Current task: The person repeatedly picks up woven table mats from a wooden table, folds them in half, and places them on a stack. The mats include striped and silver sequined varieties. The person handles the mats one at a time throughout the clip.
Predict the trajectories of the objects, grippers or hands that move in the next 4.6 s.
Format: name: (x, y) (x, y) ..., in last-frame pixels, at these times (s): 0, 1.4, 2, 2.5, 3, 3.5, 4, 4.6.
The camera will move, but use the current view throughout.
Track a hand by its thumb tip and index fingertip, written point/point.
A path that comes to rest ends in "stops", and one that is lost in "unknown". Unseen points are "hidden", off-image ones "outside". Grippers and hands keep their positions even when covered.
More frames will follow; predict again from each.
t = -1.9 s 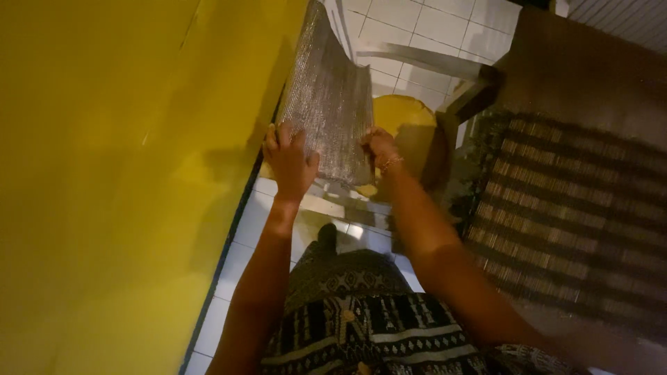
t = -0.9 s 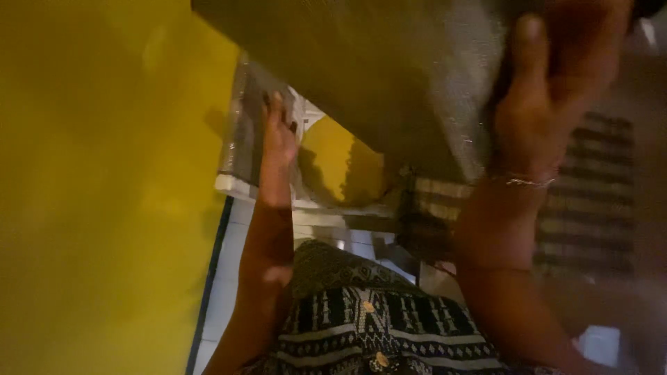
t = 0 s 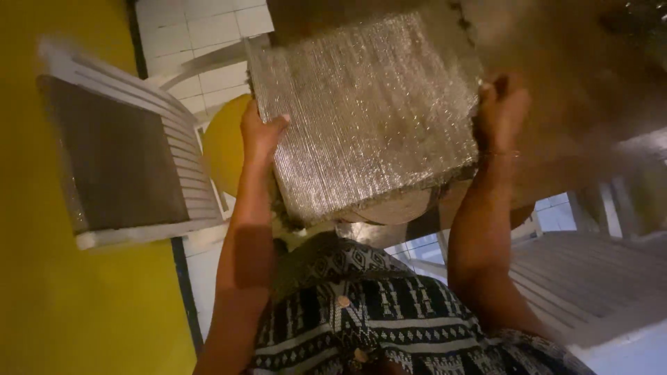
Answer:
silver sequined table mat: (367, 117) (396, 191) stops
silver sequined table mat: (115, 161) (115, 161) (161, 143) (185, 130) (148, 110) (275, 92) (371, 105) (360, 106)
left hand: (288, 118)/(272, 103) (176, 167)/(133, 164) (182, 178)/(173, 159) (232, 177)/(212, 154) (150, 133)/(142, 126) (224, 125)/(227, 115) (292, 131)/(269, 112) (293, 134)/(271, 121)
right hand: (473, 83)/(491, 90) (223, 160)/(198, 133) (249, 169)/(253, 165) (259, 154)/(257, 145) (196, 123)/(199, 110) (404, 84)/(415, 79) (462, 99)/(466, 96) (437, 89)/(456, 74)

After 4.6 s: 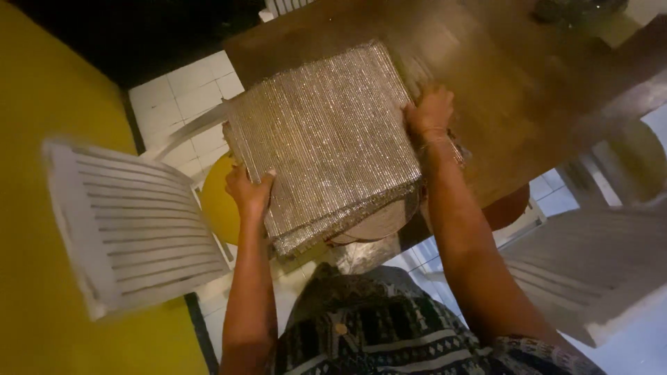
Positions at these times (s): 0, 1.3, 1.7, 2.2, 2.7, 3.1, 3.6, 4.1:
silver sequined table mat: (325, 141) (283, 164) (248, 166) (224, 175) (228, 157) (237, 183) (264, 184) (262, 182)
left hand: (274, 174)/(250, 166) (237, 202)/(211, 191) (194, 205)/(166, 188) (130, 219)/(113, 204) (152, 214)/(153, 211) (159, 223)/(161, 230) (197, 227)/(195, 220) (193, 222)/(192, 217)
right hand: (405, 105)/(420, 87) (352, 118)/(349, 107) (345, 111)/(358, 71) (409, 96)/(449, 57) (392, 123)/(403, 94) (379, 138)/(383, 135) (372, 158)/(378, 158) (368, 156)/(370, 143)

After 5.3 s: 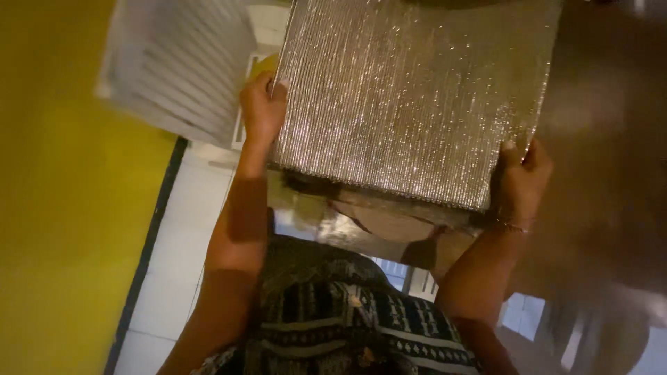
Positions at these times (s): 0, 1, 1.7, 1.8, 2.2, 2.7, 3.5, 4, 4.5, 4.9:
silver sequined table mat: (415, 92) (279, 93) (226, 74) stops
black-striped woven table mat: (442, 228) (442, 228) (442, 228) (442, 228) (549, 178) (529, 171) (499, 153) (549, 173) (621, 217) (575, 190)
left hand: (283, 84)/(278, 78) (200, 90)/(198, 84) (311, 99)/(315, 88) (342, 119)/(348, 112) (367, 144)/(355, 127) (361, 131)/(351, 117) (349, 116)/(340, 87) (367, 108)/(361, 71) (457, 153)/(462, 107) (381, 128)/(382, 89)
right hand: (508, 150)/(508, 139) (366, 144)/(370, 143) (334, 130)/(344, 118) (359, 135)/(369, 123) (463, 171)/(480, 165) (548, 190)/(558, 196) (589, 181)/(601, 195) (612, 206)/(628, 205) (508, 162)/(526, 147) (528, 165)/(533, 173)

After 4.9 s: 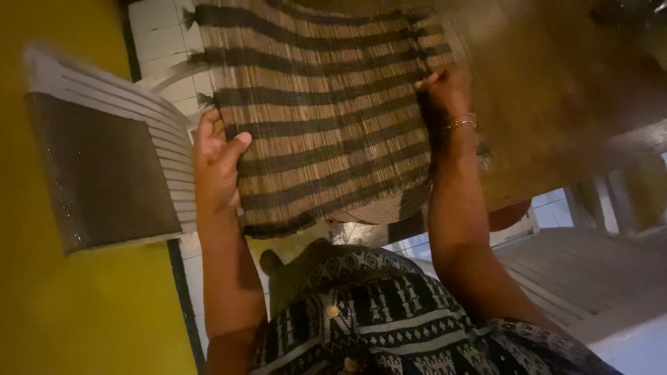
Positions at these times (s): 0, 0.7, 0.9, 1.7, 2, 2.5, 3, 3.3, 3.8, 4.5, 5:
black-striped woven table mat: (323, 115) (233, 144) (147, 160) (168, 163) (125, 185) (125, 185) (125, 185) (125, 185) (125, 185) (125, 185) hidden
brown-striped woven table mat: (440, 47) (440, 47) (440, 47) (440, 47) (440, 47) (440, 47) (389, 112) (376, 112) (389, 107) (315, 114) (176, 169)
left hand: (245, 139)/(224, 107) (180, 157)/(160, 134) (138, 154)/(116, 138) (133, 176)/(122, 162) (169, 158)/(158, 149) (297, 159)/(293, 147) (282, 148)/(265, 135) (267, 148)/(256, 141) (274, 146)/(261, 142) (224, 150)/(208, 139) (138, 178)/(124, 163)
right hand: (424, 85)/(431, 89) (413, 76)/(437, 38) (374, 62)/(402, 71) (315, 125)/(311, 123) (273, 151)/(271, 132) (314, 133)/(318, 117) (413, 108)/(424, 94) (457, 97)/(475, 100) (468, 90)/(478, 86) (478, 72)/(477, 75) (368, 105)/(369, 98)

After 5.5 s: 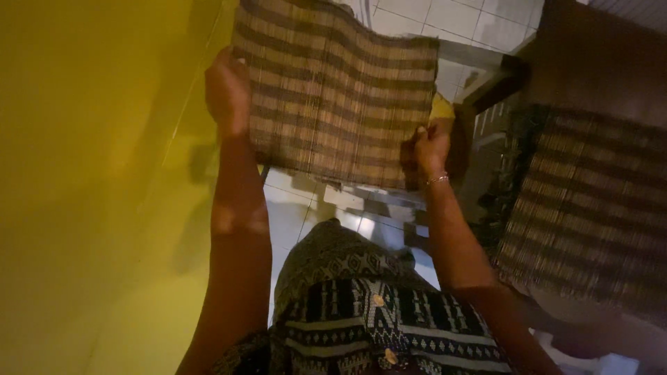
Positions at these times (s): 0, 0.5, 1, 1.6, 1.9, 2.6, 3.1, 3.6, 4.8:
brown-striped woven table mat: (333, 96) (313, 107) (313, 107) (313, 107) (313, 107) (313, 107) (313, 107) (313, 107) hidden
dark-striped fringed woven table mat: (594, 208) (594, 208) (594, 208) (588, 176) (574, 172) outside outside (506, 144) (354, 122)
left hand: (235, 64)/(231, 45) (305, 62)/(298, 48) (417, 147)/(410, 129) (388, 134)/(381, 117) (387, 128)/(373, 118) (419, 109)/(414, 93) (421, 114)/(421, 99) (328, 57)/(314, 39) (343, 95)/(341, 85)
right hand: (422, 130)/(423, 136) (384, 145)/(392, 123) (471, 160)/(483, 148) (555, 178)/(572, 175) (559, 180)/(572, 183) outside (613, 206)/(629, 205) (545, 150)/(545, 140) (382, 143)/(392, 124)

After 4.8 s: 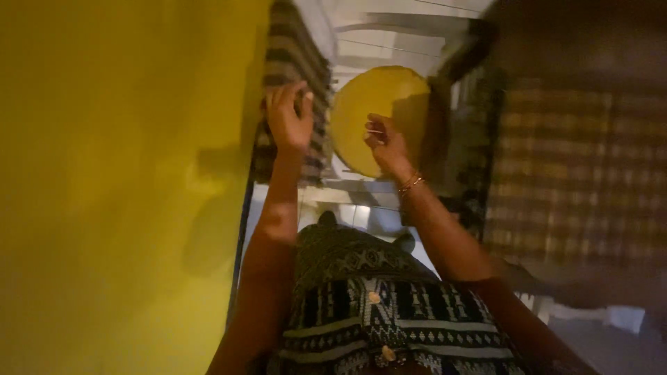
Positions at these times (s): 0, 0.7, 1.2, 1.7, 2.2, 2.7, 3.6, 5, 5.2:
yellow-brown plaid woven table mat: (578, 175) (498, 132) (451, 126) (466, 130) (506, 119) (520, 90) (421, 84) (285, 98) (285, 98)
left hand: (311, 95)/(306, 85) (405, 140)/(390, 122) (367, 117)/(354, 108) (360, 105)/(354, 103) (399, 95)/(390, 72) (384, 99)/(364, 92) (311, 90)/(293, 88) (328, 106)/(329, 96) (377, 113)/(378, 105)
right hand: (366, 136)/(373, 115) (516, 133)/(522, 121) (554, 137)/(569, 140) (588, 131)/(599, 134) (627, 127)/(628, 130) (599, 143)/(612, 130) (518, 124)/(524, 117) (363, 150)/(364, 131) (428, 132)/(432, 119)

